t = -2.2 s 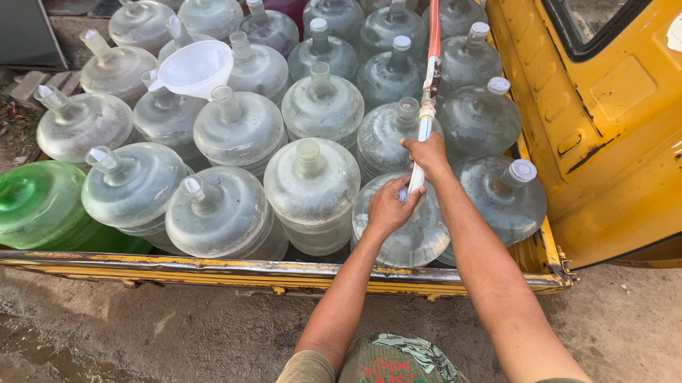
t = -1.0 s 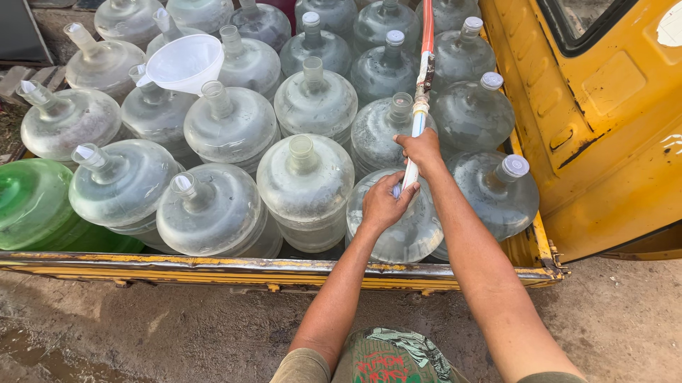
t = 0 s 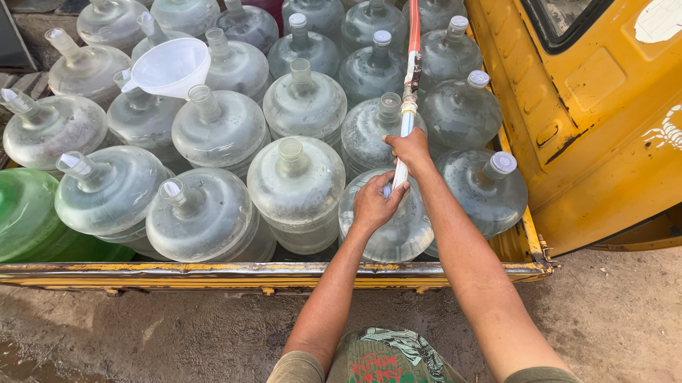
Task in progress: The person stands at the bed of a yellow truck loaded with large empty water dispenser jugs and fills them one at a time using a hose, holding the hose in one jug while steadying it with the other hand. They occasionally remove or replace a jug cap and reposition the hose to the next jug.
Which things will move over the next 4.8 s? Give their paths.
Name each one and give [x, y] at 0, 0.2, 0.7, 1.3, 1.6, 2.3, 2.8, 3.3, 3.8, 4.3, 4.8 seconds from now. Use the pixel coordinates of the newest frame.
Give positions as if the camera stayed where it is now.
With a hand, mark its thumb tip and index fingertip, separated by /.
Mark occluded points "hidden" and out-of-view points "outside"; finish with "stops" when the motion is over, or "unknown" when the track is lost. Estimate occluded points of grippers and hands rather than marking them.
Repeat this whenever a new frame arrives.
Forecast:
left hand: [408, 186]/[396, 174] [408, 186]/[398, 175] [405, 185]/[395, 173] [406, 185]/[395, 174] [406, 186]/[395, 175] [406, 185]/[396, 173] [410, 187]/[400, 174] [417, 194]/[409, 182] [407, 193]/[397, 180] [403, 187]/[392, 175] [405, 185]/[394, 173]
right hand: [385, 137]/[394, 141] [385, 137]/[395, 140] [384, 137]/[394, 141] [385, 137]/[394, 142] [384, 137]/[393, 141] [384, 138]/[395, 141] [390, 139]/[399, 141] [400, 140]/[410, 145] [387, 141]/[397, 147] [383, 134]/[393, 140] [384, 133]/[395, 138]

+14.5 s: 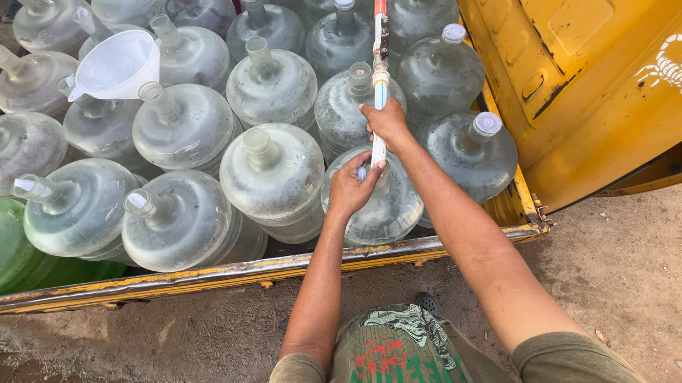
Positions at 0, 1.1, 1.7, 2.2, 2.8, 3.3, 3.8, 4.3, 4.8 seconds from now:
pale lavender jug cap: [361, 172] [362, 172] [363, 174] [363, 173] [362, 174] [361, 174] [361, 173] [324, 182] [315, 178]
left hand: [384, 164]/[376, 155] [387, 164]/[378, 154] [386, 163]/[377, 154] [385, 163]/[376, 153] [386, 162]/[376, 152] [380, 163]/[373, 153] [382, 162]/[375, 152] [334, 166]/[337, 176] [324, 168]/[321, 168]
right hand: [361, 106]/[369, 114] [366, 106]/[374, 111] [365, 107]/[373, 111] [366, 106]/[374, 111] [365, 107]/[375, 110] [364, 106]/[372, 111] [363, 106]/[370, 111] [356, 106]/[371, 108] [362, 104]/[375, 96]

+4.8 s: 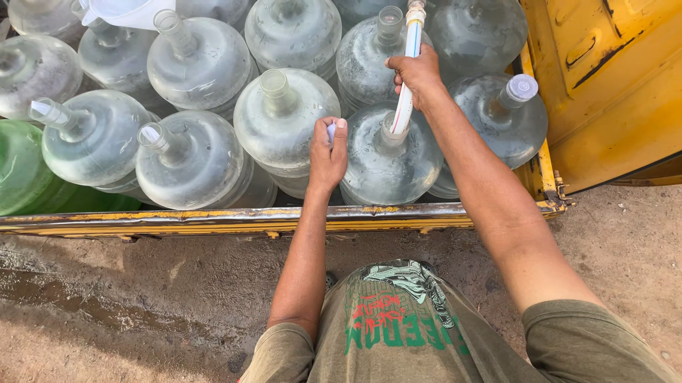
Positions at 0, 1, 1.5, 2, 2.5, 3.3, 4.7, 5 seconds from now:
orange hose with valve and white nozzle: [415, 19] outside outside outside outside outside outside outside
pale lavender jug cap: [331, 131] hidden hidden [394, 133] stops
left hand: [342, 125]/[340, 126] [417, 147]/[403, 140] [415, 169]/[412, 161] [411, 120]/[394, 93] [403, 52]/[397, 32] [292, 38]/[293, 28] [405, 48]/[395, 48] [404, 46]/[392, 40]
right hand: [387, 62]/[402, 55] outside outside [384, 3]/[389, 9] outside/[383, 8] [384, 10]/[392, 20] [378, 9]/[388, 14] [379, 10]/[389, 16]

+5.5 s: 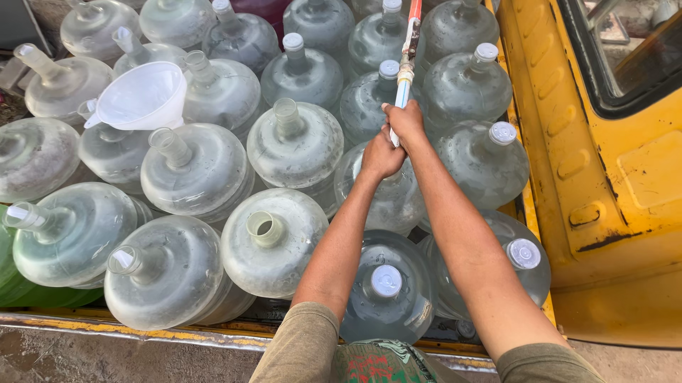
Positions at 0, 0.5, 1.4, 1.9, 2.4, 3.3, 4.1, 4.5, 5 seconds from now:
right hand: [385, 105]/[394, 109] [380, 113]/[409, 99] [373, 113]/[391, 91] [376, 112]/[382, 114] [377, 109]/[382, 111] stops

